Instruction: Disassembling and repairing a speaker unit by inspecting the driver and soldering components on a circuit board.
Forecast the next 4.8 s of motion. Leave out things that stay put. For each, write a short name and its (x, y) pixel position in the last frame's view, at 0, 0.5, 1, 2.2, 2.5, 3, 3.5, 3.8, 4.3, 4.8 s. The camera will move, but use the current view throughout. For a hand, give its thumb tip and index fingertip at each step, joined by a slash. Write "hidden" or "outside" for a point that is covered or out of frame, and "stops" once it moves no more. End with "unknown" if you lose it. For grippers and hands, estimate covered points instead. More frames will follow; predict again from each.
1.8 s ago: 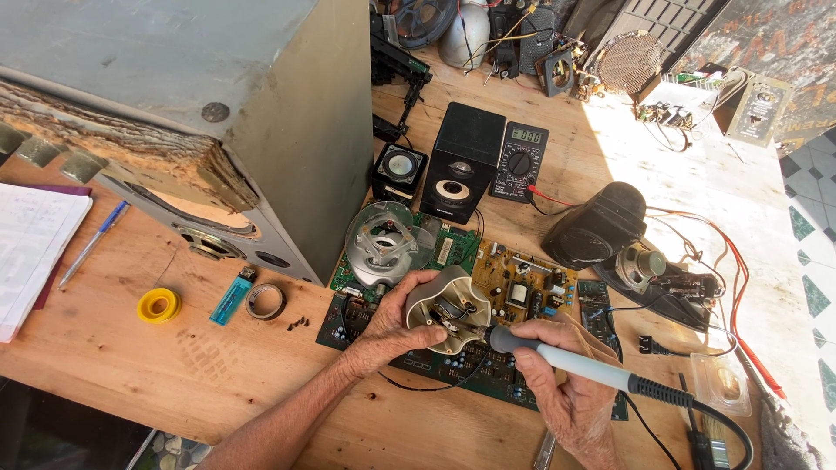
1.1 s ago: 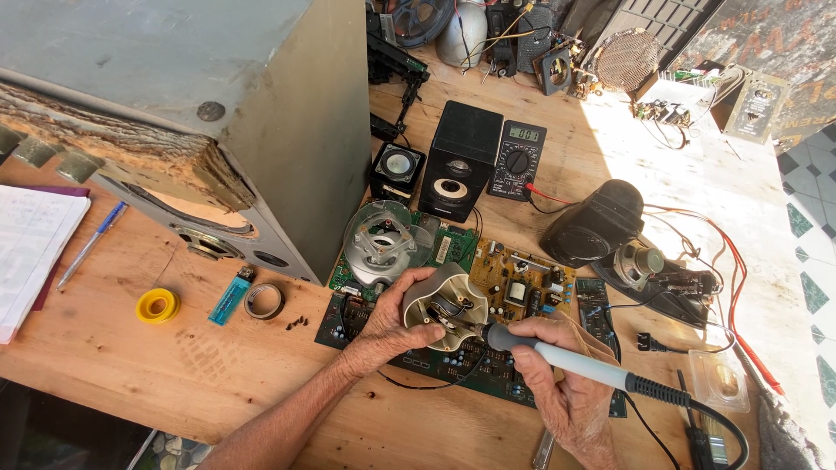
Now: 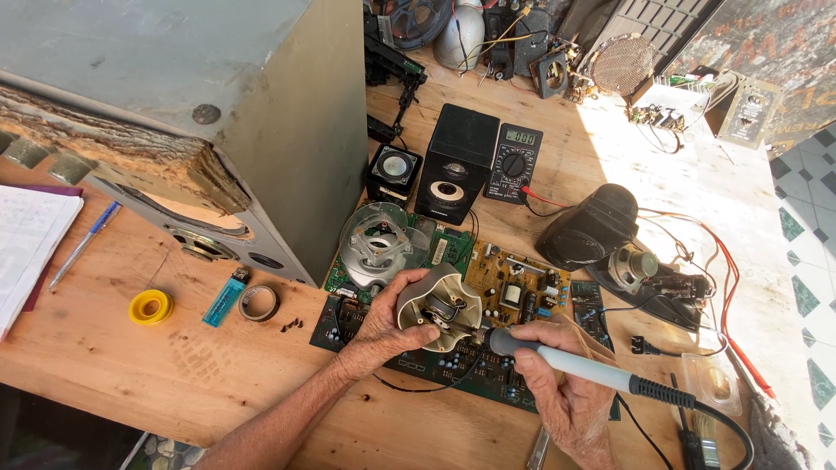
right hand: (526, 352)/(519, 330) (527, 351)/(521, 327) (527, 354)/(521, 329) (518, 358)/(514, 337) (525, 353)/(519, 333) (526, 351)/(520, 329) (545, 336)/(531, 323) (546, 335)/(534, 323) (549, 338)/(537, 326) (550, 341)/(538, 327)

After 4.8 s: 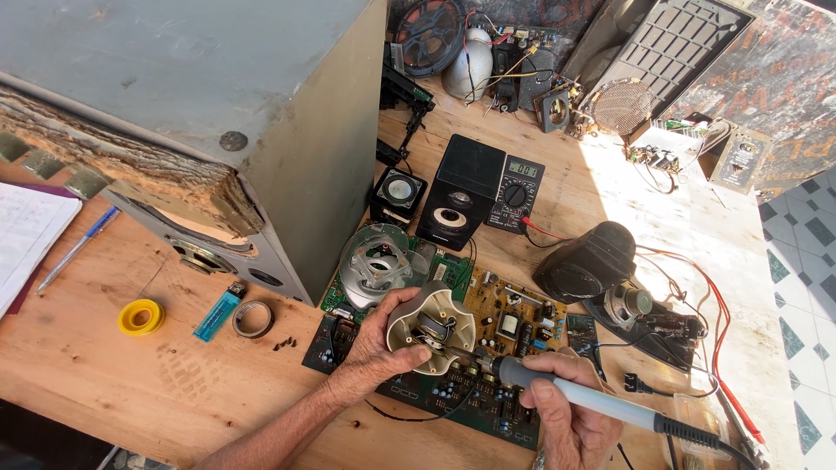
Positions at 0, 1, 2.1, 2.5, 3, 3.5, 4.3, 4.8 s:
grey and white soldering iron: (567, 390) (565, 392) (565, 394) (564, 395) (558, 398) (548, 402) stops
right hand: (546, 378)/(534, 362) (543, 379)/(532, 363) (542, 381)/(531, 364) (539, 380)/(529, 363) (534, 385)/(524, 366) (522, 387)/(514, 365) stops

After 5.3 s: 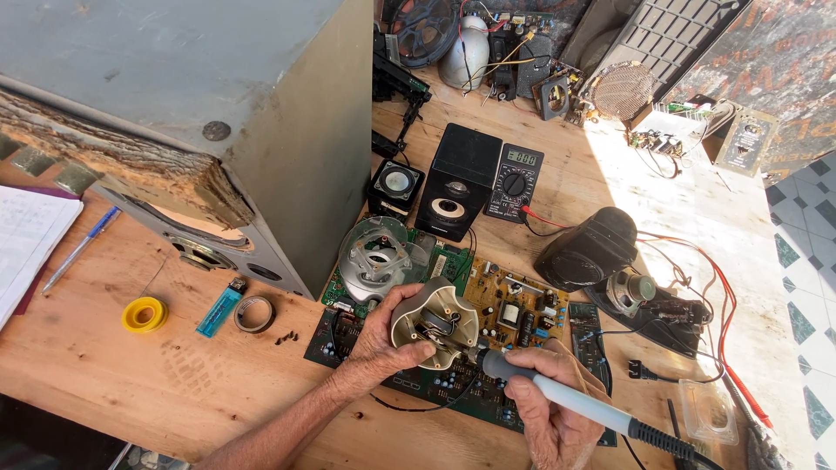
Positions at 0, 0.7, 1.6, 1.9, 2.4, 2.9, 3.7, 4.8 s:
grey and white soldering iron: (547, 389) (553, 393) (555, 388) (552, 391) (547, 399) (545, 404) (541, 452) (602, 442)
right hand: (519, 373)/(514, 353) (525, 378)/(518, 355) (528, 376)/(522, 358) (527, 378)/(519, 359) (517, 383)/(512, 363) (515, 388)/(511, 364) (531, 440)/(520, 418) (557, 419)/(551, 394)

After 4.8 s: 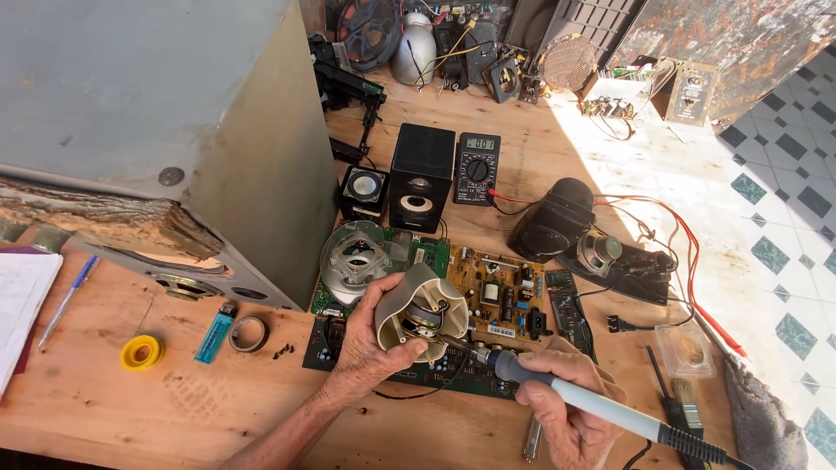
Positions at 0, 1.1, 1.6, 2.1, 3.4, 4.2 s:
grey and white soldering iron: (567, 392) hidden hidden (667, 388) stops
silver speaker housing with cream interior: (421, 313) (409, 317) (407, 318) (417, 321) (423, 273) (413, 273)
small speaker driver with silver cone: (422, 320) (410, 321) (408, 318) (417, 322) (431, 278) (436, 291)
left hand: (422, 342)/(407, 278) (409, 341)/(397, 282) (405, 338)/(392, 283) (408, 347)/(406, 288) (418, 301)/(406, 247) (411, 300)/(396, 254)

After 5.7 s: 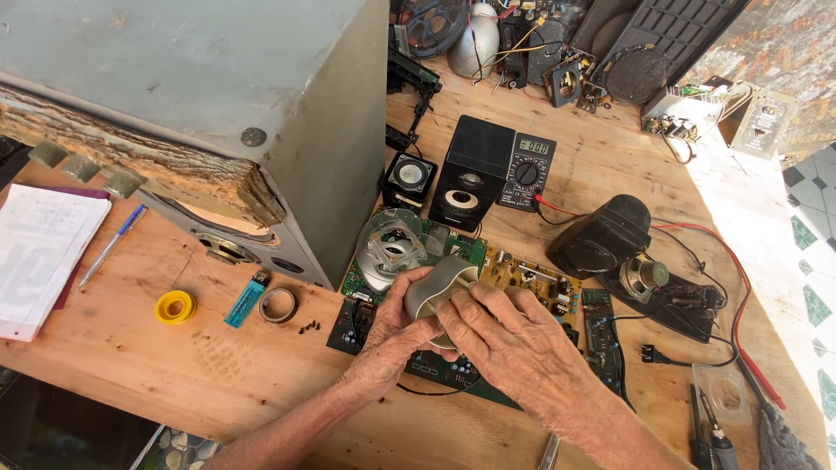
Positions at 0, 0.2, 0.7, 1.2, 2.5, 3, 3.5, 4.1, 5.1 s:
silver speaker housing with cream interior: (441, 295) (444, 296) (447, 296) (438, 285) (443, 300) (451, 317) (454, 324) (456, 325) (450, 319)
small speaker driver with silver cone: hidden (475, 325) (494, 295) (506, 302) (473, 310) (477, 346) stops
left hand: (445, 321)/(442, 272) (447, 320)/(443, 271) (449, 320)/(440, 270) (443, 321)/(413, 263) (442, 322)/(434, 278) (446, 336)/(454, 294) (452, 340)/(461, 300) (451, 338)/(463, 305) (450, 343)/(454, 298)
right hand: (471, 330)/(446, 300) (480, 354)/(463, 297) (505, 320)/(505, 254) (513, 312)/(515, 281) (492, 323)/(493, 291) (495, 375)/(457, 318) (496, 368)/(457, 328) (495, 358)/(452, 329) (479, 354)/(447, 331)

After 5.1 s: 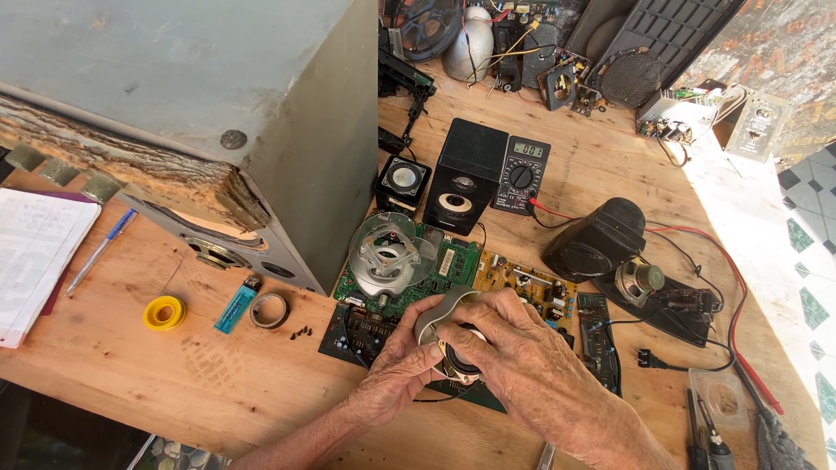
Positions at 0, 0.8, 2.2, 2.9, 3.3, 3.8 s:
silver speaker housing with cream interior: (443, 321) (433, 315) (426, 301) stops
small speaker driver with silver cone: (464, 352) (451, 341) (441, 332) stops
left hand: (442, 346)/(447, 300) (427, 344)/(428, 287) (415, 346)/(408, 280) (409, 341)/(404, 281) (407, 343)/(405, 283) (409, 347)/(408, 286)
right hand: (471, 357)/(439, 333) (476, 353)/(422, 321) (437, 350)/(462, 310) stops

